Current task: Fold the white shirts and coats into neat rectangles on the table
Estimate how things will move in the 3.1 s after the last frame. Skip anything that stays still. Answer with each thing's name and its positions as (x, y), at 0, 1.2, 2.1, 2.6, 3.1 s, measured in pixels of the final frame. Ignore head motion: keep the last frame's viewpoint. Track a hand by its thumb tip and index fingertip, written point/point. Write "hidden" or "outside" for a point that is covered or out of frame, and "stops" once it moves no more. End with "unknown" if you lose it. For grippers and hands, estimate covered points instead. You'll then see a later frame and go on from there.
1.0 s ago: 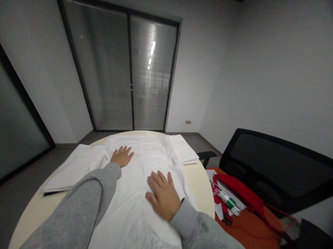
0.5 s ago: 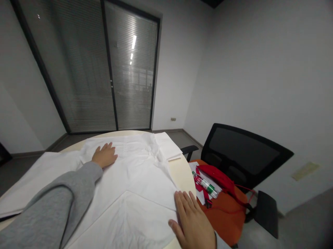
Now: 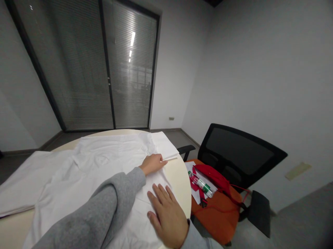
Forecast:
white shirt: (108, 173) (109, 176) (119, 198) (114, 190) (109, 196)
left hand: (166, 162)/(162, 163) (165, 169)/(166, 170) (142, 174)/(143, 164) (136, 243)/(148, 225) outside
right hand: (151, 215)/(148, 193) (150, 227)/(148, 200) (169, 203)/(171, 191) (170, 205)/(171, 194) (169, 205)/(166, 196)

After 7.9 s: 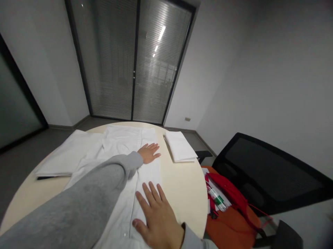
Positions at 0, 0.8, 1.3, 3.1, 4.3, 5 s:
white shirt: (130, 185) (125, 177) (124, 184) (130, 194) (117, 192) (126, 199)
left hand: (161, 154)/(160, 147) (148, 215)/(158, 187) (151, 218)/(149, 219) (146, 159)/(147, 154) (73, 201)/(72, 186) (76, 222)/(79, 201)
right hand: (135, 225)/(136, 192) (158, 197)/(153, 195) (157, 245)/(157, 219) unknown

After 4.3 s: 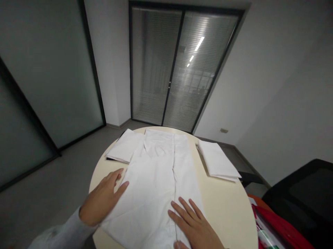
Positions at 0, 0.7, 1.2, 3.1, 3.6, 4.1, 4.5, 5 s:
white shirt: (155, 187) (163, 196) (173, 193) (172, 171) (171, 172) (173, 175) (173, 179) (173, 176)
left hand: (127, 182)/(125, 171) (131, 199)/(131, 183) (161, 225)/(177, 220) (175, 139)/(173, 138) (173, 141)/(171, 137) (180, 151)/(179, 145) (177, 160)/(177, 153) (170, 160)/(174, 162)
right hand: (176, 245)/(167, 213) (175, 246)/(170, 213) (178, 230)/(174, 203) unknown

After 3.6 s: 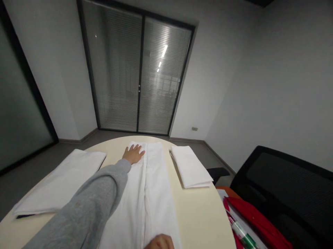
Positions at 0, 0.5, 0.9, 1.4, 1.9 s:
white shirt: (145, 192) (144, 199) (141, 210) (140, 207) (140, 207)
left hand: (144, 152)/(142, 147) (151, 165)/(150, 157) (147, 179)/(148, 168) (138, 181)/(144, 183) (142, 177)/(147, 179)

